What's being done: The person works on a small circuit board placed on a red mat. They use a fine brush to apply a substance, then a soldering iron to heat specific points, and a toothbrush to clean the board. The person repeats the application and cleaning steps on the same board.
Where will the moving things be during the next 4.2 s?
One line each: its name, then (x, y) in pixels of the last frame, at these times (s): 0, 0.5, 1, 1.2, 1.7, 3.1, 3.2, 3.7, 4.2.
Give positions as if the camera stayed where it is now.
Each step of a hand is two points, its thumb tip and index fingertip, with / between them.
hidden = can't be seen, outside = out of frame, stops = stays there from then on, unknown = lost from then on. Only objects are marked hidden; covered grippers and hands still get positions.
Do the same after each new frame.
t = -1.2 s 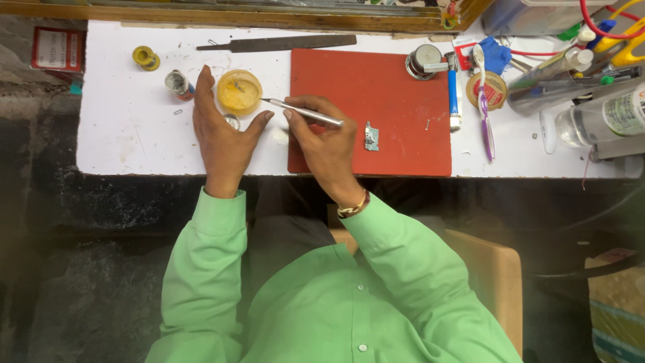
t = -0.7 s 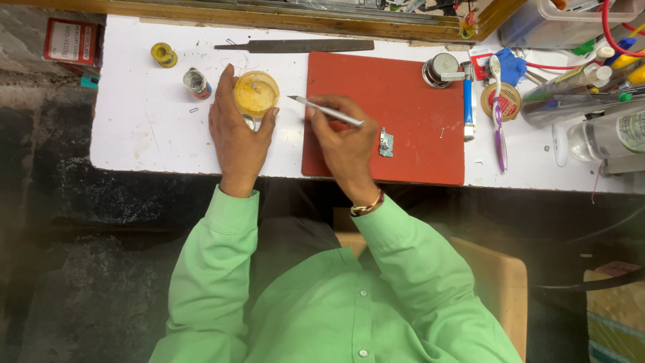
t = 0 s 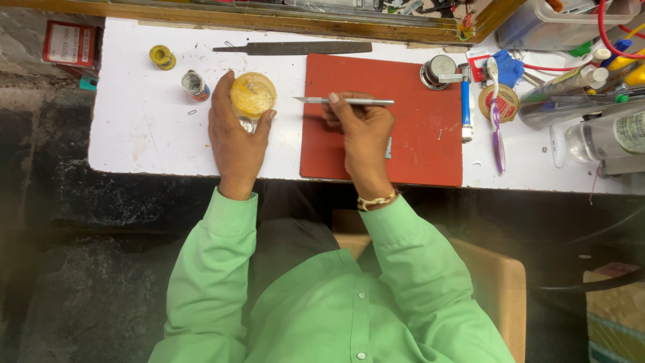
silver craft knife: (345, 101) (457, 133) (547, 154) (529, 148) (503, 135) (509, 115) stops
left hand: (274, 114)/(228, 73) (266, 111)/(213, 76) (266, 121)/(249, 103) (334, 149)/(329, 133) (365, 157)/(366, 125) (371, 161)/(371, 128) stops
right hand: (335, 96)/(333, 97) (441, 127)/(434, 124) (522, 152)/(523, 138) (498, 146)/(501, 132) (460, 140)/(470, 124) (432, 141)/(436, 131) stops

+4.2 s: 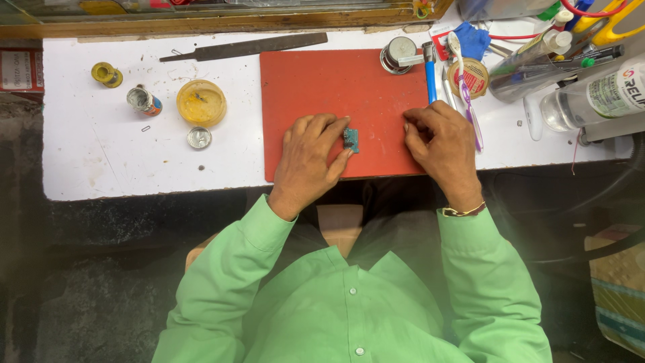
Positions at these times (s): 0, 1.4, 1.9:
small teal circuit board: (351, 139) (339, 127) (339, 127)
left hand: (348, 154)/(345, 121) (339, 142)/(328, 111) (339, 142)/(329, 112)
right hand: (408, 124)/(408, 116) (407, 179)/(407, 154) (413, 151)/(412, 144)

